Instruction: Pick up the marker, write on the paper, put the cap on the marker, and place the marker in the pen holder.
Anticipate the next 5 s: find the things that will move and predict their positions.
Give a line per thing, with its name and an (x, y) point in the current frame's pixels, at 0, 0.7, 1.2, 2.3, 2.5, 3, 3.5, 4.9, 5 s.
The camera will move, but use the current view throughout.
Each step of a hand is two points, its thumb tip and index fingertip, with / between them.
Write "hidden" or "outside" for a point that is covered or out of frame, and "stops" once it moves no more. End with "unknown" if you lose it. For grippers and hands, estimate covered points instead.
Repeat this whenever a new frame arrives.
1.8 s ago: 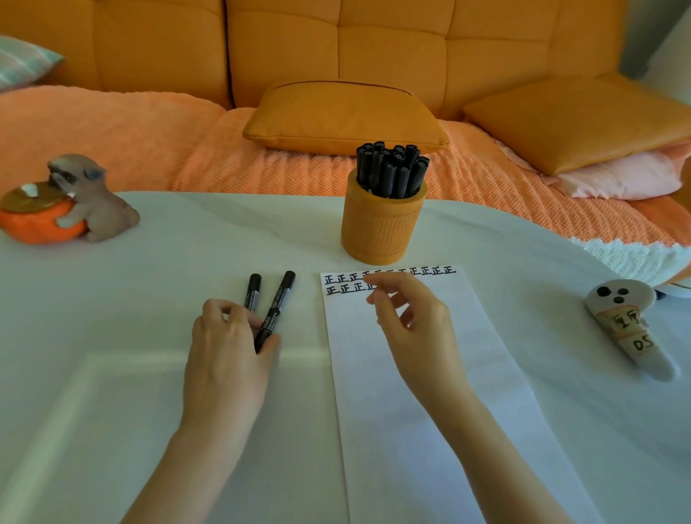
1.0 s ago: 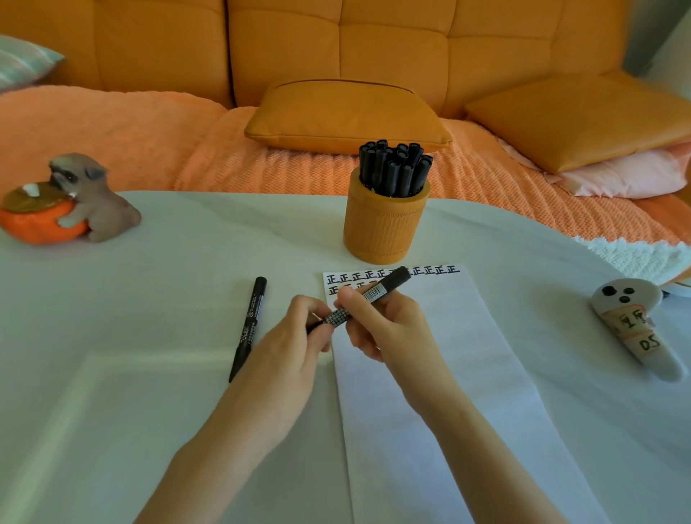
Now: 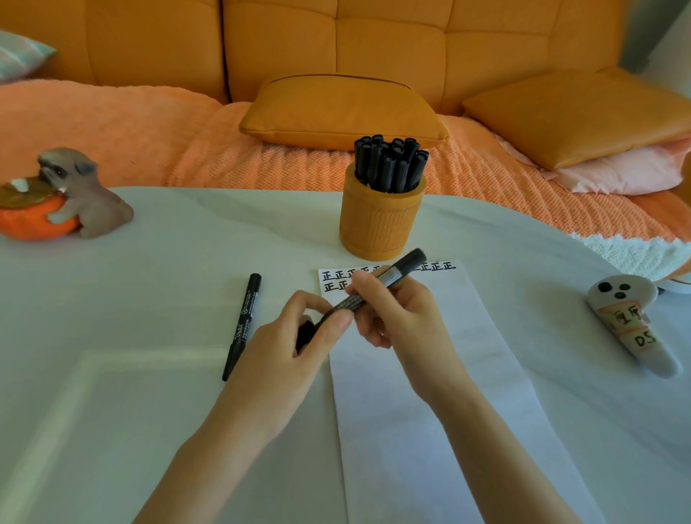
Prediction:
black marker: (365, 293) (439, 263) (429, 267) (428, 268) (431, 270) (433, 269) (431, 269) (438, 269) (438, 269)
black marker cap: (306, 334) (328, 353) stops
left hand: (349, 314)/(340, 322) (346, 360)/(347, 345) stops
right hand: (357, 272)/(353, 301) (415, 251)/(411, 275) (406, 257)/(407, 278) (406, 259)/(408, 280) (409, 264)/(411, 278) (409, 260)/(411, 278) (408, 259)/(408, 278) (416, 264)/(418, 281) (416, 263)/(419, 282)

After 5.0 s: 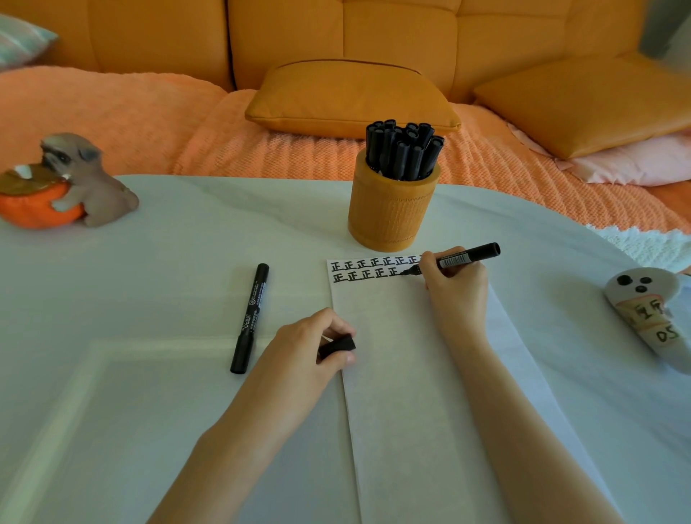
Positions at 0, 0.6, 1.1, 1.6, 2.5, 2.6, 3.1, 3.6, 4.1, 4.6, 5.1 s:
black marker: (451, 260) (470, 259) (427, 278) (401, 291) (356, 289) (356, 296) (486, 173) (469, 117) (465, 89) (424, 121) (446, 70)
black marker: (250, 317) (250, 317) (250, 317) (250, 317) (250, 317) (250, 317) (257, 302) (272, 312) (281, 311) (285, 311) (289, 311)
black marker cap: (338, 346) (339, 317) (348, 313) (353, 322) (320, 304) (323, 306) (438, 198) (439, 150) (430, 126) (420, 120) (411, 115)
left hand: (356, 351)/(359, 337) (359, 326)/(358, 305) (371, 325)/(358, 307) (375, 330)/(366, 323) (347, 290)/(352, 303) (358, 290)/(355, 305) (275, 312)/(267, 285) (268, 331)/(260, 294) (275, 329)/(274, 300) (277, 328)/(279, 302) (280, 327)/(286, 303)
right hand: (429, 254)/(432, 273) (445, 226)/(446, 259) (397, 254)/(395, 290) (383, 270)/(392, 306) (357, 301)/(357, 275) (356, 297)/(357, 282) (480, 171)/(513, 153) (466, 119)/(514, 65) (468, 89)/(514, 39) (433, 110)/(441, 85) (477, 44)/(497, 20)

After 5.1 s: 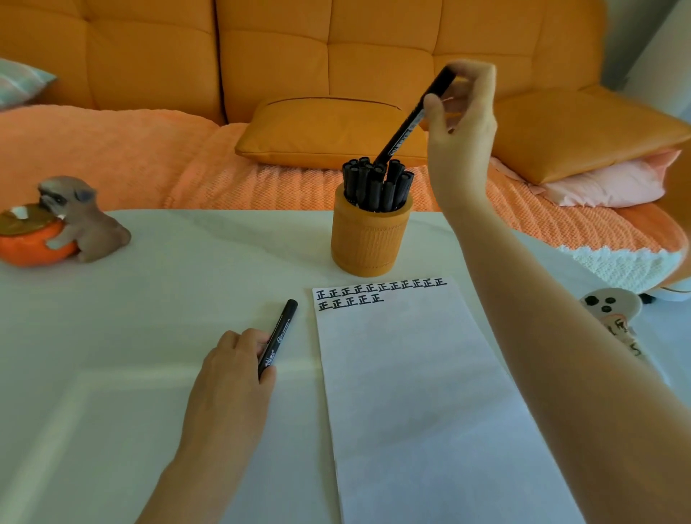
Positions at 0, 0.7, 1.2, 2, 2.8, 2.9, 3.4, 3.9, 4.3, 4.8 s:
black marker: (413, 119) (420, 109) (429, 113) (393, 190) hidden hidden hidden hidden hidden hidden
black marker: (275, 340) (277, 341) (279, 340) (286, 341) (313, 313) (333, 320) (339, 320) (343, 320) (350, 323) (433, 274)
black marker cap: hidden hidden hidden hidden (280, 352) (294, 356) (301, 349) (300, 354) (303, 355) (310, 354)
left hand: (266, 357)/(272, 333) (269, 356)/(276, 334) (271, 356)/(276, 331) (276, 358)/(281, 330) (306, 331)/(318, 308) (323, 337)/(339, 312) (329, 330)/(331, 347) (341, 333)/(339, 345) (343, 334)/(338, 345) (333, 355)/(328, 334)
right hand: (438, 98)/(454, 78) (446, 89)/(460, 70) (454, 86)/(467, 70) (388, 172)/(387, 165) (374, 256)/(363, 272) (350, 278)/(343, 299) (348, 293)/(341, 316) (356, 288)/(345, 311) (342, 311)/(343, 315) (403, 257)/(396, 269)

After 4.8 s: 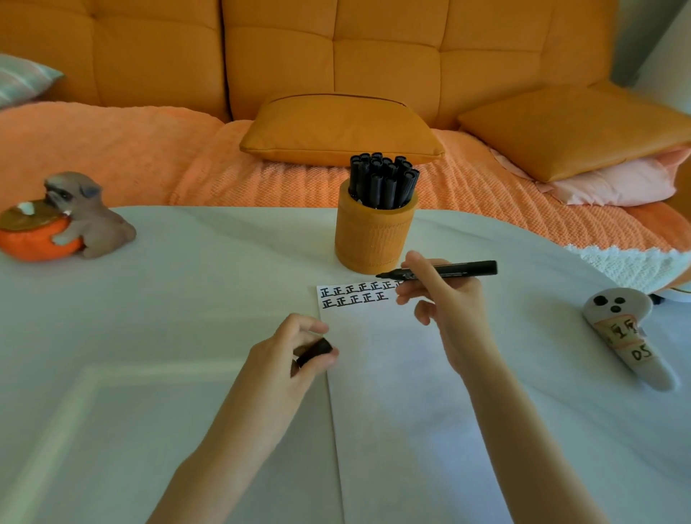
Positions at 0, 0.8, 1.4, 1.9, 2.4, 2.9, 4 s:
black marker cap: (314, 352) (324, 368) stops
left hand: (337, 353)/(332, 332) (343, 373)/(346, 361) stops
right hand: (408, 255)/(402, 267) (413, 269)/(412, 284) (406, 271)/(407, 287) (412, 271)/(411, 286) (412, 277)/(411, 291) stops

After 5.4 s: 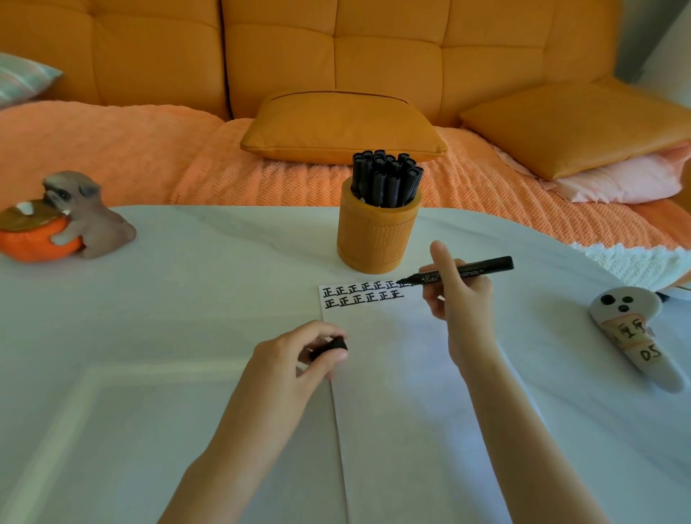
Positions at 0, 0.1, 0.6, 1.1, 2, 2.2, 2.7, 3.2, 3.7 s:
black marker: (456, 272) (449, 277) (405, 301) (378, 315) (354, 318) (392, 241) (460, 98) (404, 162) (403, 181)
black marker cap: (329, 348) (328, 342) (331, 338) (332, 342) (327, 328) (383, 231) (420, 138) hidden hidden
left hand: (346, 352)/(350, 343) (344, 347)/(346, 331) (352, 346)/(340, 331) (353, 345)/(348, 343) (356, 316)/(359, 325) (384, 245)/(382, 270) (391, 201)/(370, 147) (392, 194)/(380, 143) (391, 198)/(377, 143)
right hand: (433, 246)/(425, 275) (424, 250)/(418, 276) (373, 285)/(378, 306) (359, 305)/(374, 332) (354, 320)/(346, 299) (395, 253)/(382, 232) (477, 86)/(509, 44) (414, 136)/(398, 122) (418, 169)/(402, 171)

